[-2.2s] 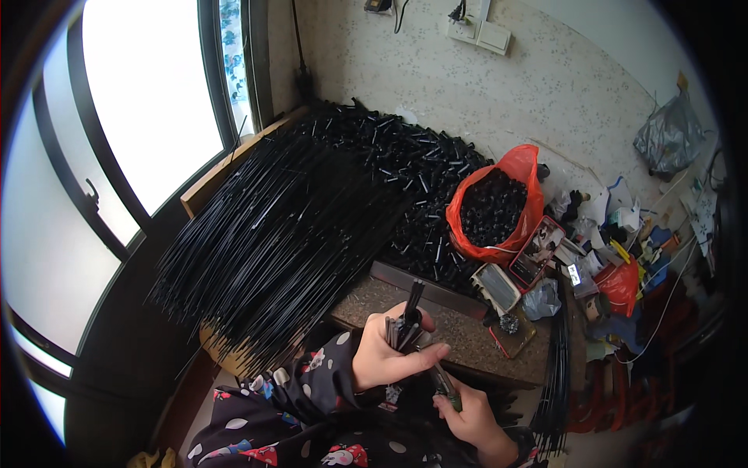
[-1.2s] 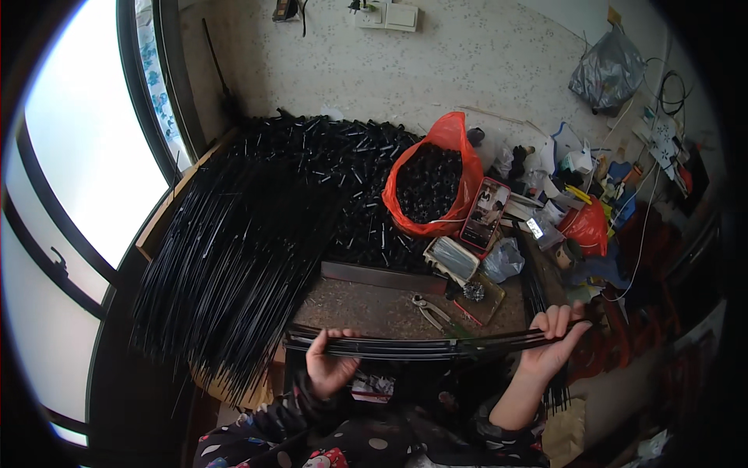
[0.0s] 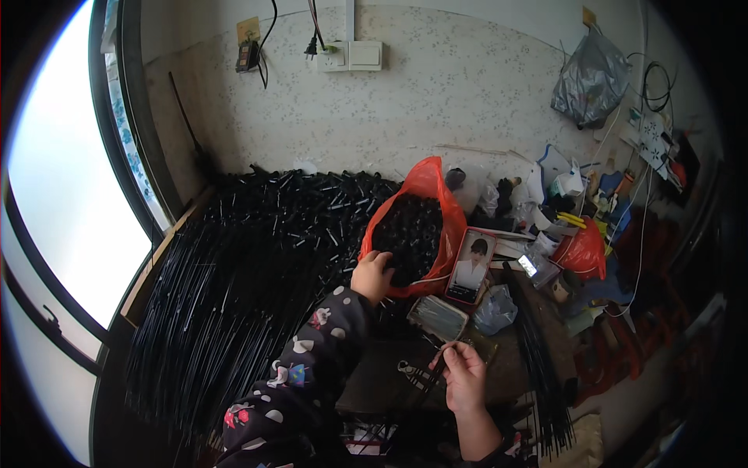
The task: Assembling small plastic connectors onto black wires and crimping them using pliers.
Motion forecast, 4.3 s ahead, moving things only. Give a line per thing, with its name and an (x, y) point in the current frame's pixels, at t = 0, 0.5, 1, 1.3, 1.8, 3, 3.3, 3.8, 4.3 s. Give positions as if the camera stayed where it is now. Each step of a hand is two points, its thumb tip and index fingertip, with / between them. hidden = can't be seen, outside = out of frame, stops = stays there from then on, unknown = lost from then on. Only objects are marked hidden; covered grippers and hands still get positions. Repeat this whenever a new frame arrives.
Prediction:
bundle of black wire ribs: (415, 401) (415, 408) (375, 435) (357, 459) (357, 460) (353, 450) (364, 448) (368, 439) (364, 452)
small black plastic connector: hidden hidden (392, 383) (368, 415) (373, 425) (377, 430) (393, 406) (382, 416) (367, 438)
left hand: (390, 269)/(390, 256) (390, 262)/(393, 254) (379, 383)/(385, 365) (359, 421)/(362, 408) (358, 423)/(369, 414) (363, 426)/(370, 422) (373, 412)/(371, 407) (381, 430)/(374, 408) (347, 441)/(387, 437)
right hand: (449, 349)/(445, 348) (446, 361)/(442, 357) (398, 417)/(396, 409) (384, 437)/(378, 427) (385, 431)/(387, 418) (390, 430)/(383, 409) (402, 414)/(397, 396) (390, 423)/(394, 413) (370, 453)/(391, 392)

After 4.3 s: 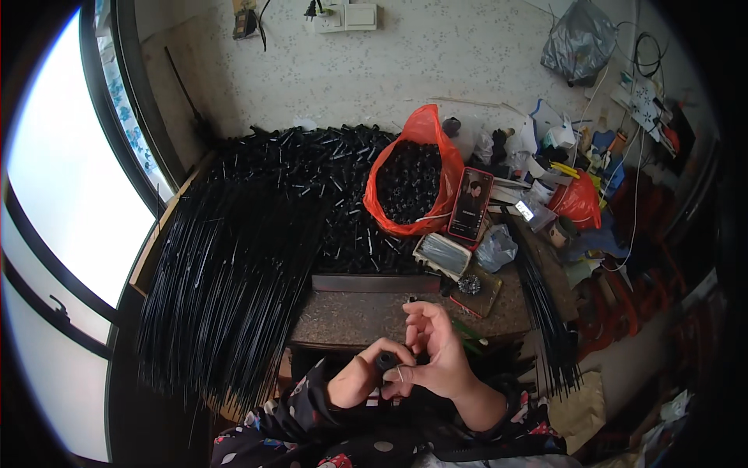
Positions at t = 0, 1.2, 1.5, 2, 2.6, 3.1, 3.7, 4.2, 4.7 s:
green-handled pliers: (460, 331) (406, 348) (395, 350) (382, 353) (396, 377) (405, 382) (408, 375) (421, 331) (450, 293)
bundle of black wire ribs: (383, 377) (330, 362) (324, 367) (316, 347) (338, 344) (350, 351) (352, 350) (354, 338) (361, 333)
small black plastic connector: (386, 360) hidden hidden (309, 334) (331, 333) (346, 337) (346, 339) (350, 331) (359, 327)
left hand: (367, 362)/(404, 362) (327, 302)/(357, 295) (320, 315)/(354, 306) (331, 335)/(349, 316) (368, 363)/(367, 321) (386, 371)/(375, 326) (390, 354)/(380, 323) (391, 334)/(379, 304) (395, 335)/(387, 307)
right hand: (389, 377)/(404, 312) (432, 388)/(443, 377) (439, 380)/(442, 369) (409, 382)/(413, 353) (419, 404)/(412, 400) (427, 416)/(417, 423) (419, 401)/(398, 382) (417, 362)/(418, 361) (472, 298)/(471, 289)

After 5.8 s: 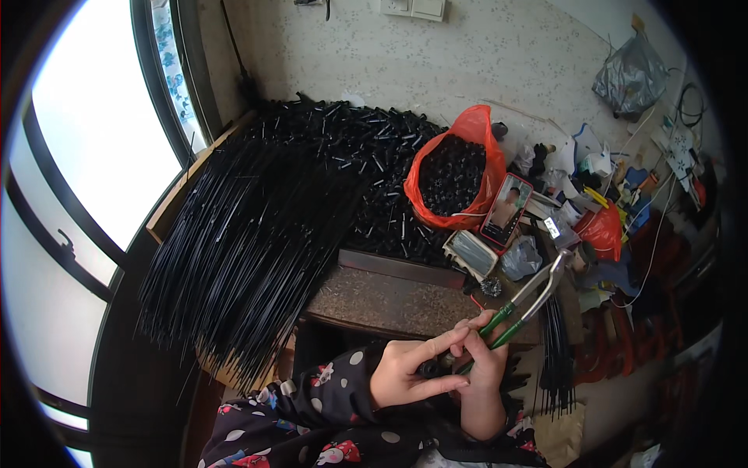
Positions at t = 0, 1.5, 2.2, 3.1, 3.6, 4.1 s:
green-handled pliers: (520, 304) (418, 362) (421, 356) (433, 310) stops
bundle of black wire ribs: (430, 370) (371, 323) (375, 327) (342, 311) (546, 254) (551, 305)
small black plastic connector: (428, 369) (368, 312) (365, 315) (338, 301) (513, 111) hidden
left hand: (463, 385)/(465, 325) (411, 342)/(407, 295) (410, 326)/(400, 308) (370, 304)/(373, 283) (371, 287)/(359, 256) (315, 271)/(307, 266)
right hand: (470, 333)/(479, 321) (425, 391)/(414, 367) (422, 382)/(420, 352) (438, 333)/(454, 320) (551, 321)/(565, 303) (565, 318)/(574, 317)

